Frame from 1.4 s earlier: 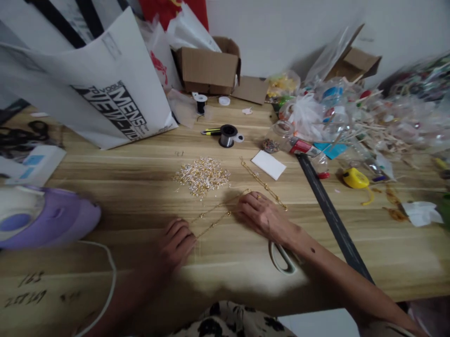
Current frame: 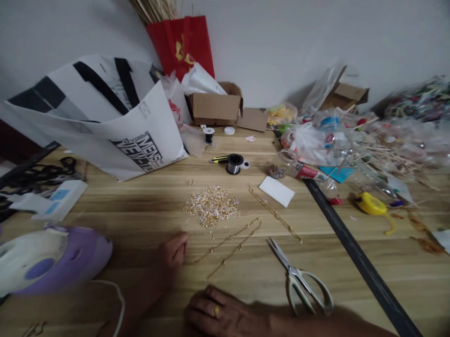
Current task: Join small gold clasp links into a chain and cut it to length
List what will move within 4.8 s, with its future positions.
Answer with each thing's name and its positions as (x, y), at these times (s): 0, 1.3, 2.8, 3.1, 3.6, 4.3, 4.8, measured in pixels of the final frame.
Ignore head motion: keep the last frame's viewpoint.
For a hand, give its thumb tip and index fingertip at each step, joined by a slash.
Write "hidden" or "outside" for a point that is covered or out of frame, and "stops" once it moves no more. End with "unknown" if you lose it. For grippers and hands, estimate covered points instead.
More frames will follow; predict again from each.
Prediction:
left hand: (183, 243)/(182, 257) (202, 249)/(195, 262) (208, 232)/(210, 234) (214, 239)/(211, 245) (214, 236)/(213, 243) (217, 242)/(214, 242) (217, 248)/(214, 252)
right hand: outside/(185, 322) outside/(220, 326) (225, 290)/(226, 291) (216, 309)/(211, 304) (217, 315)/(212, 309) (220, 252)/(220, 250) (221, 255)/(214, 256)

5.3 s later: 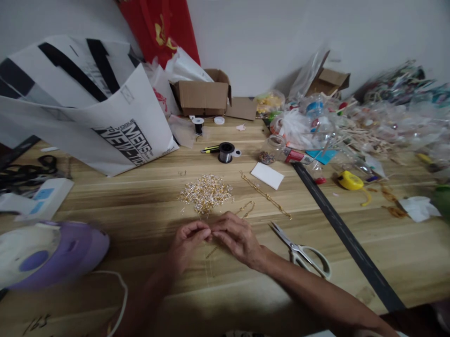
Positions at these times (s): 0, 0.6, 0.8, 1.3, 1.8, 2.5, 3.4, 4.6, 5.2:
left hand: (211, 231)/(209, 237) (206, 228)/(203, 233) (199, 219)/(196, 225) (195, 216)/(193, 220) (194, 216)/(193, 221) (195, 219)/(193, 224) (191, 223)/(191, 224) (230, 150)/(231, 142) (223, 155)/(228, 144)
right hand: (217, 236)/(211, 236) (218, 219)/(214, 216) (226, 182)/(224, 181) (222, 176)/(224, 178) (224, 175)/(223, 175) (236, 184)/(234, 185) (257, 199)/(253, 200) (277, 209)/(274, 212) (312, 225)/(309, 227)

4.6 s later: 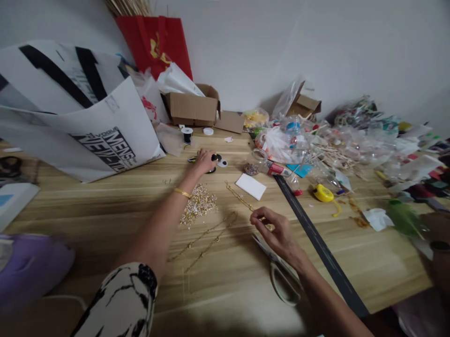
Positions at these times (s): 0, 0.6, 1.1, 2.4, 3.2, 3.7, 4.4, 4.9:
left hand: (216, 161)/(217, 153) (209, 166)/(215, 155) (221, 162)/(223, 148) (220, 274)/(222, 283) (210, 261)/(211, 267) (194, 256)/(194, 261) (186, 271)/(184, 279) (180, 277)/(188, 275)
right hand: (255, 220)/(252, 223) (286, 235)/(284, 237) (270, 240)/(268, 245) (241, 287)/(233, 266) (218, 264)/(211, 265) (209, 259)/(209, 264) (214, 261)/(210, 266) (253, 208)/(249, 209)

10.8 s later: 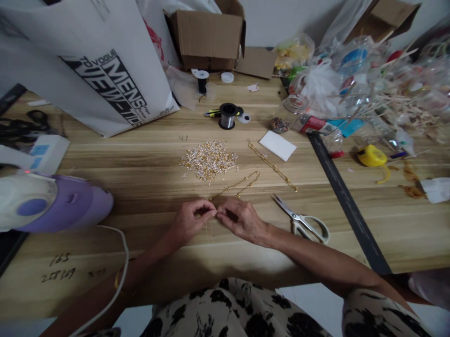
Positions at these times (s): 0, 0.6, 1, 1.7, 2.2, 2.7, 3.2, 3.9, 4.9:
left hand: (214, 211)/(214, 215) (211, 210)/(210, 215) (212, 213)/(211, 217) (190, 199)/(192, 200) (178, 195)/(180, 198) (193, 190)/(194, 192) (191, 192)/(192, 195) (191, 194)/(192, 198) (193, 193)/(195, 196)

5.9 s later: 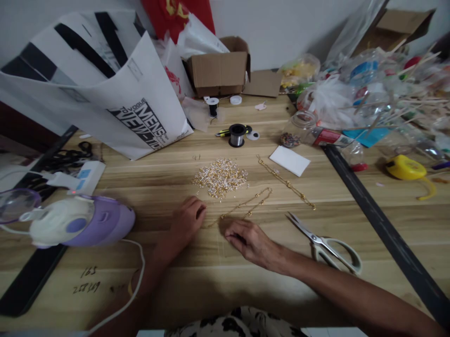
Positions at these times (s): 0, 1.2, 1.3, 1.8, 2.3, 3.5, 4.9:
gold beaded link chain (folded in a U): (245, 205) (254, 201) stops
left hand: (204, 209)/(206, 211) (228, 227)/(226, 226) (228, 227)/(225, 226) (228, 227)/(226, 228) (227, 228)/(226, 229) (228, 228)/(227, 228) (227, 228)/(229, 231)
right hand: (229, 237)/(229, 244) (229, 230)/(232, 234) stops

